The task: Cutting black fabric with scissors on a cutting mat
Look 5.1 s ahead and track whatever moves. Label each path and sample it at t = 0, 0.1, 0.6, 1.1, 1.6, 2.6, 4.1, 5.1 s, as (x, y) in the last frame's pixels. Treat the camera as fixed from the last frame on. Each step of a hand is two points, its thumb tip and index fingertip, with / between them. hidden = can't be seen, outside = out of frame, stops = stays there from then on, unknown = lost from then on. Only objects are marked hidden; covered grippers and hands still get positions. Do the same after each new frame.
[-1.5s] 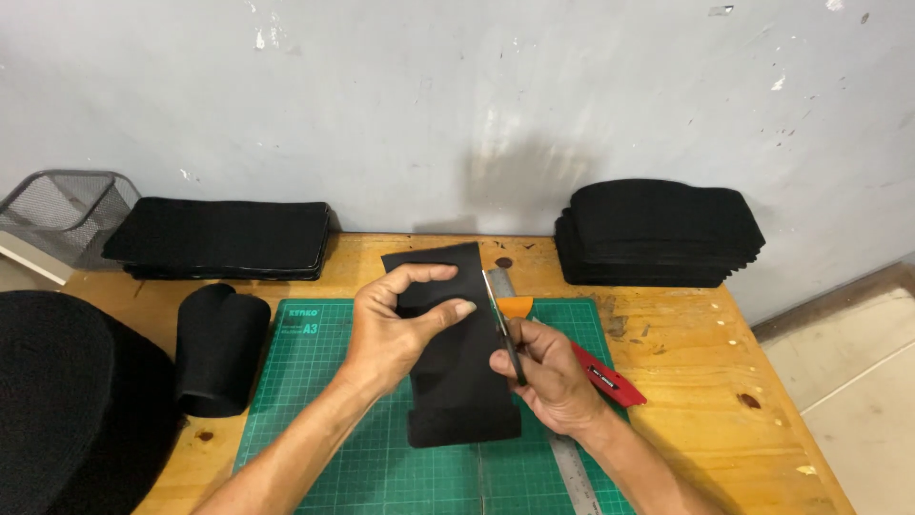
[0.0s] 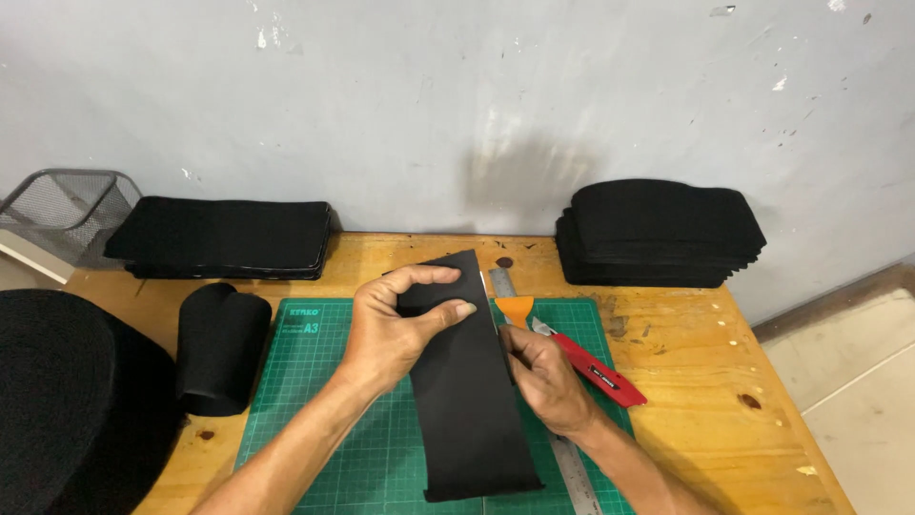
left hand: (471, 308)/(458, 277) (471, 307)/(458, 276) (476, 314)/(463, 283) (481, 319)/(470, 287) (484, 323)/(473, 293) (480, 326)/(471, 293) (475, 317)/(462, 279) (475, 317)/(463, 286)
right hand: (494, 345)/(491, 371) (491, 346)/(474, 363) (495, 343)/(490, 366) (500, 342)/(489, 359) (499, 343)/(501, 365) (501, 340)/(515, 361) (494, 347)/(499, 364) (494, 339)/(513, 367)

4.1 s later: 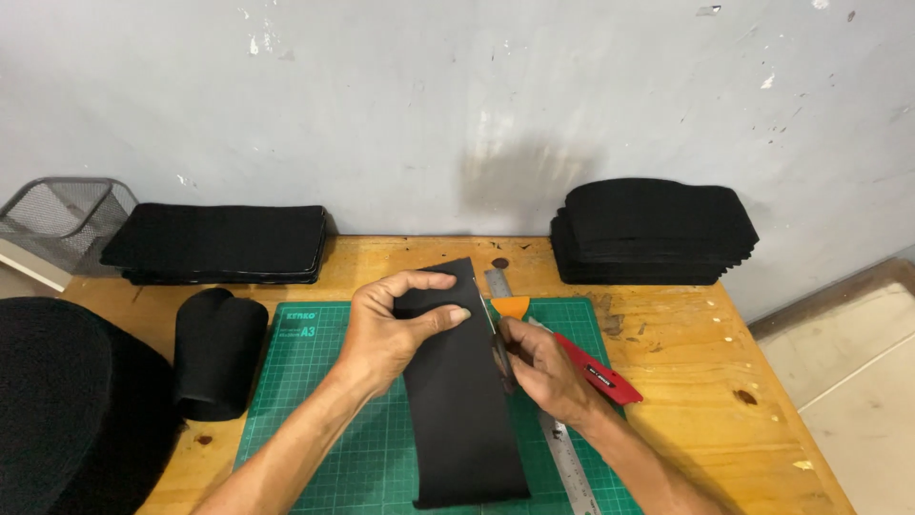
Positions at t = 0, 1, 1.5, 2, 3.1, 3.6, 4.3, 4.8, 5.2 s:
black fabric strip: (457, 386) (458, 386) (457, 406) (448, 411) (435, 313) (371, 273) (383, 280) (382, 280) (389, 283)
black-handled scissors: (496, 339) (495, 329) (536, 299) (537, 304) (502, 310) (491, 333) (484, 338) (489, 330) (484, 336)
left hand: (469, 317)/(457, 280) (470, 318)/(458, 287) (467, 337)/(487, 306) (467, 354)/(487, 332) (487, 329)/(471, 346) (432, 277)/(432, 285) (444, 289)/(448, 289) stops
right hand: (489, 347)/(494, 364) (489, 339)/(509, 367) (519, 313)/(511, 309) (509, 327)/(521, 306) (489, 345)/(500, 322) (488, 354)/(493, 375) (483, 362)/(488, 380) (486, 354)/(493, 377) (481, 358)/(482, 377)

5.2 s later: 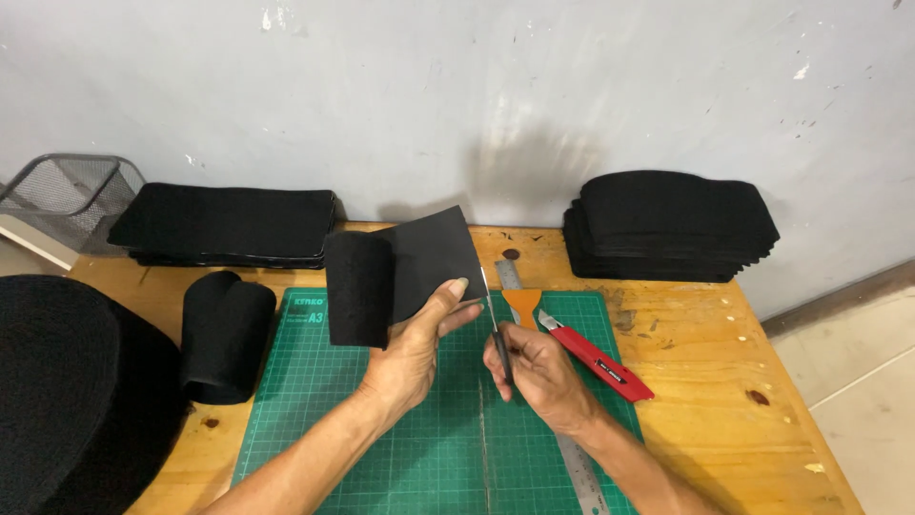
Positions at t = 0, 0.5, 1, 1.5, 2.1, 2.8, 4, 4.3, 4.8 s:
black fabric strip: (400, 273) (411, 279) (416, 281) (411, 278) (394, 268) (426, 285) (552, 379) (451, 393) (439, 392)
black-handled scissors: (496, 329) (501, 324) (503, 323) (504, 319) (494, 331) (507, 322) (558, 291) (510, 315) (512, 318)
left hand: (462, 286)/(465, 286) (471, 294)/(471, 294) (473, 297)/(475, 299) (469, 295)/(470, 291) (457, 281)/(457, 280) (476, 301)/(478, 305) (432, 295)/(482, 268) (495, 361)/(492, 342) (457, 304)/(435, 305)
right hand: (492, 351)/(493, 371) (498, 353)/(496, 367) (502, 348)/(499, 368) (502, 344)/(497, 360) (495, 351)/(489, 371) (505, 352)/(508, 367) (538, 317)/(546, 309) (501, 340)/(517, 334) (495, 348)/(515, 336)

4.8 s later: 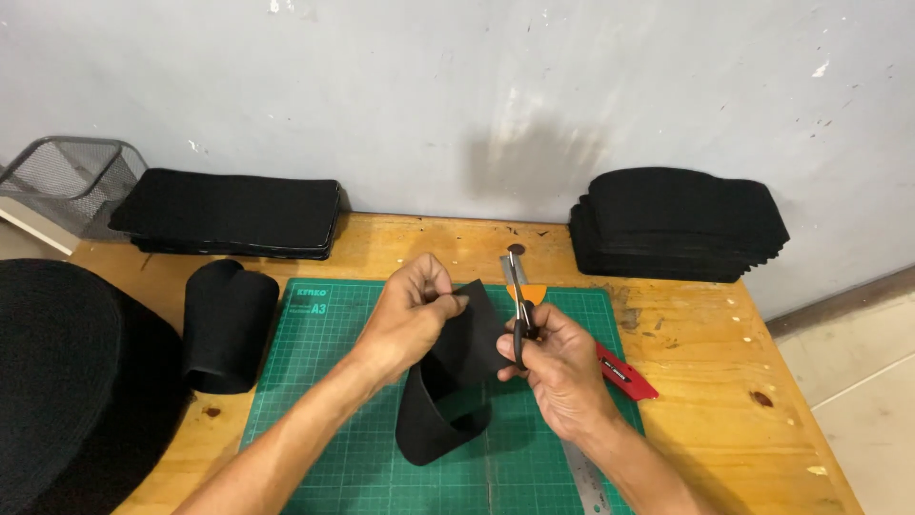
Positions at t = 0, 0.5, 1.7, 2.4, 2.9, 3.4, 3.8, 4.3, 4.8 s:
black fabric strip: (443, 386) (423, 364) (418, 368) (422, 369) (422, 370) (420, 371) (421, 372) (418, 341) (413, 265)
black-handled scissors: (519, 313) (516, 319) (497, 338) (496, 334) (498, 329) (495, 336) (497, 331) (528, 312) (591, 271)
left hand: (463, 298)/(442, 298) (463, 302)/(453, 274) (466, 309)/(457, 284) (471, 316)/(463, 291) (471, 316)/(464, 289) (470, 320)/(468, 291) (471, 320)/(470, 290) (431, 278)/(440, 259) (414, 246)/(377, 186)
right hand: (500, 343)/(521, 332) (506, 341)/(509, 349) (496, 354)/(495, 375) (493, 350)/(502, 377) (494, 351)/(506, 375) (492, 354)/(506, 379) (494, 347)/(509, 371) (510, 333)/(510, 342) (590, 299)/(549, 289)

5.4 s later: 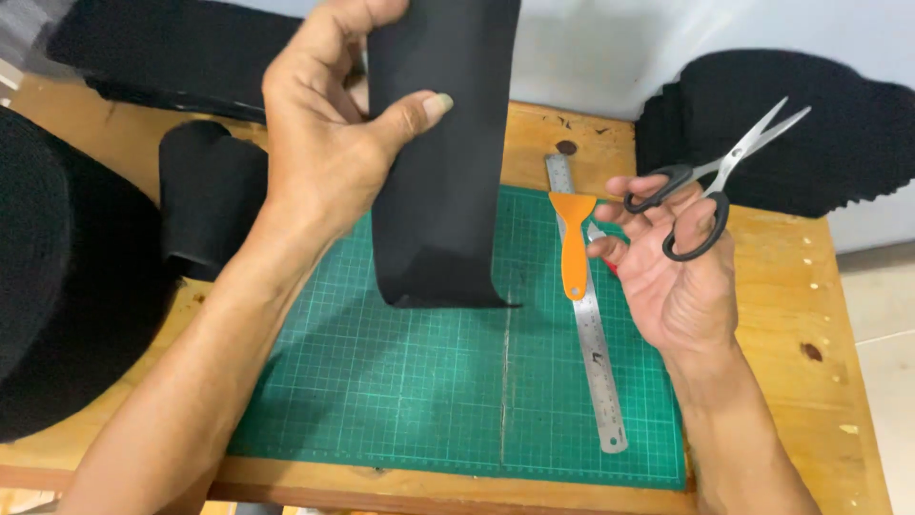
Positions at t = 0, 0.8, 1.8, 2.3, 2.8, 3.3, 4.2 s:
black fabric strip: (443, 157) (493, 298) (467, 281) (469, 285) (469, 288) (491, 319) (505, 323)
black-handled scissors: (718, 172) (609, 205) (561, 252) (564, 252) (562, 253) (565, 262) (569, 265)
left hand: (449, 96)/(404, 12) (551, 258)/(504, 169) (530, 173)/(481, 154) (533, 179)/(487, 160) (535, 178)/(494, 160) (555, 198)/(510, 177) (560, 200)/(517, 181)
right hand: (705, 209)/(640, 191) (578, 239)/(616, 207) (552, 281)/(557, 304) (553, 279)/(558, 305) (549, 280)/(553, 303) (545, 283)/(553, 299) (545, 288)/(550, 302)

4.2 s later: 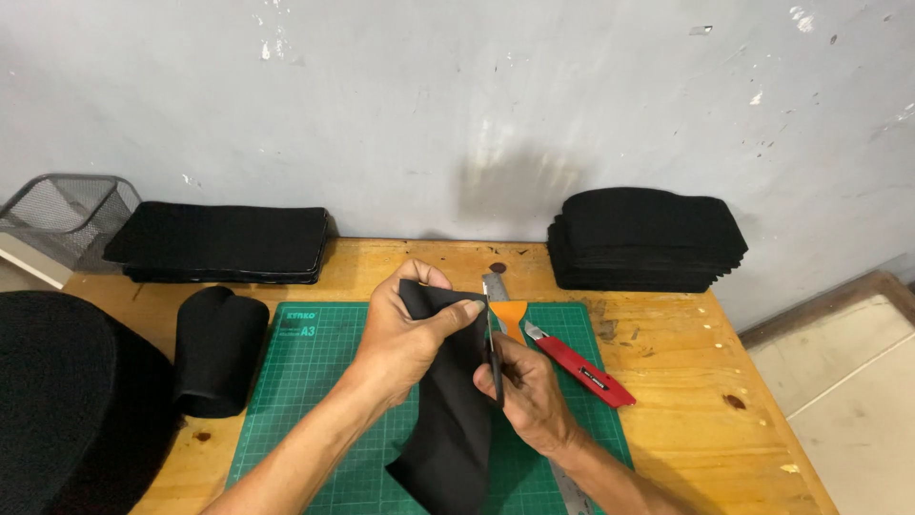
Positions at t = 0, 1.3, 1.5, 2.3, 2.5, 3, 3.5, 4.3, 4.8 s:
black fabric strip: (452, 403) (441, 403) (435, 401) (413, 401) (404, 403) (375, 404) (374, 403) (386, 404) (391, 406)
left hand: (476, 305)/(443, 296) (478, 305)/(443, 296) (477, 308)/(444, 299) (467, 315)/(437, 295) (461, 316)/(435, 292) (448, 323)/(425, 291) (449, 323)/(426, 292) stops
right hand: (475, 369)/(489, 384) (476, 371)/(491, 386) (477, 373)/(469, 377) (472, 379)/(482, 393) (483, 369)/(477, 398) (469, 391)/(479, 401) (472, 386)/(477, 399) (477, 382)/(479, 401) (468, 386)/(476, 396)

